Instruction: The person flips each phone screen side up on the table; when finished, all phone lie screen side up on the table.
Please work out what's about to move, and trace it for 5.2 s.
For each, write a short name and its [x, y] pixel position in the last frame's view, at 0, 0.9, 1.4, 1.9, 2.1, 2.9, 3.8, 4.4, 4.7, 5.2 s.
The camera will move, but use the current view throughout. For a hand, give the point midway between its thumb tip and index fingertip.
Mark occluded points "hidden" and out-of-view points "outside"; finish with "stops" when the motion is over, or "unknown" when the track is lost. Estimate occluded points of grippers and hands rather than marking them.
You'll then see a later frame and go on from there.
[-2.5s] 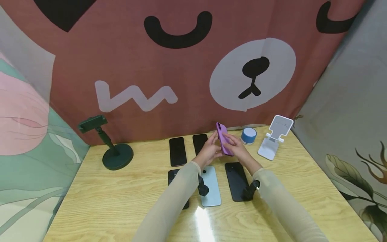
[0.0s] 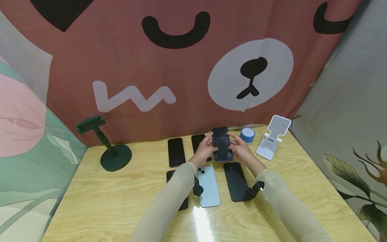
left hand: [217, 140] [219, 140] [220, 140] [222, 141] [222, 142] [223, 146] [204, 149] [167, 167] [162, 173] [163, 178]
right hand: [230, 139] [231, 139] [232, 141] [232, 141] [232, 141] [234, 143] [227, 144] [207, 159] [195, 167] [187, 175]

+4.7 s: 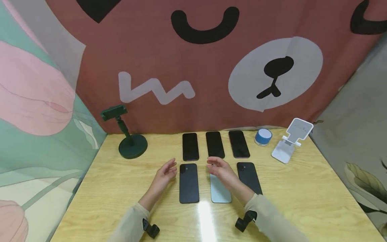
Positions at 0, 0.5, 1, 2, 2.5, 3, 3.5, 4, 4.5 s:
left hand: [177, 166] [177, 171] [179, 175] [184, 177] [182, 176] [182, 174] [184, 172] [189, 175] [192, 175]
right hand: [210, 163] [201, 170] [197, 174] [198, 176] [198, 174] [194, 175] [190, 174] [190, 172] [191, 170]

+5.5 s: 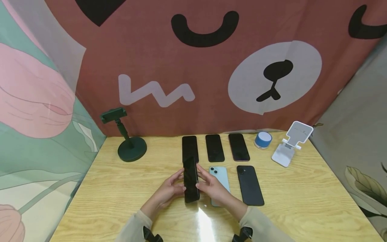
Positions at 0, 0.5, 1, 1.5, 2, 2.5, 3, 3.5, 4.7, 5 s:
right hand: [197, 174] [202, 174] [202, 175] [200, 177] [197, 178] [196, 180] stops

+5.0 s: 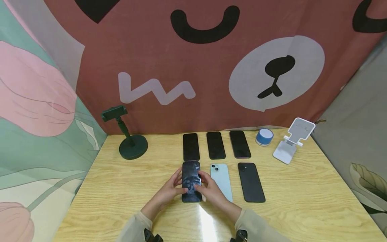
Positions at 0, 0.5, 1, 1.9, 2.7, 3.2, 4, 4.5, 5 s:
left hand: [186, 178] [186, 179] [185, 179] [203, 176] [212, 180] [215, 180] [219, 180] [220, 178] [217, 176]
right hand: [198, 179] [198, 180] [199, 179] [218, 172] [228, 175] [228, 176] [227, 177] [229, 176] [230, 175]

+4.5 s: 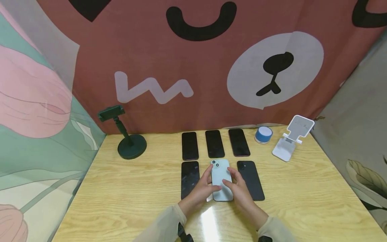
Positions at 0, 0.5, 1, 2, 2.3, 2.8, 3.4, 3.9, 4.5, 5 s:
right hand: [228, 174] [229, 173] [227, 172] [218, 171] [219, 171] [218, 170] [227, 171] stops

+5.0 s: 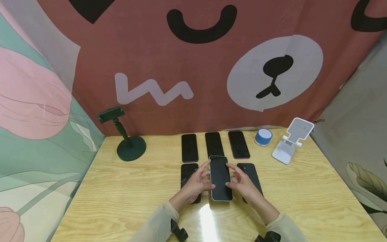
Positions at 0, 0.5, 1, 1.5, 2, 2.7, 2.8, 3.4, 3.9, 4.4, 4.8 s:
left hand: [215, 173] [214, 174] [216, 176] [218, 177] [219, 178] [220, 179] [219, 179] [220, 178] [228, 173] [244, 172] [249, 175]
right hand: [228, 174] [228, 176] [225, 178] [225, 178] [225, 179] [226, 179] [226, 179] [229, 177] [241, 169] [256, 168] [262, 172]

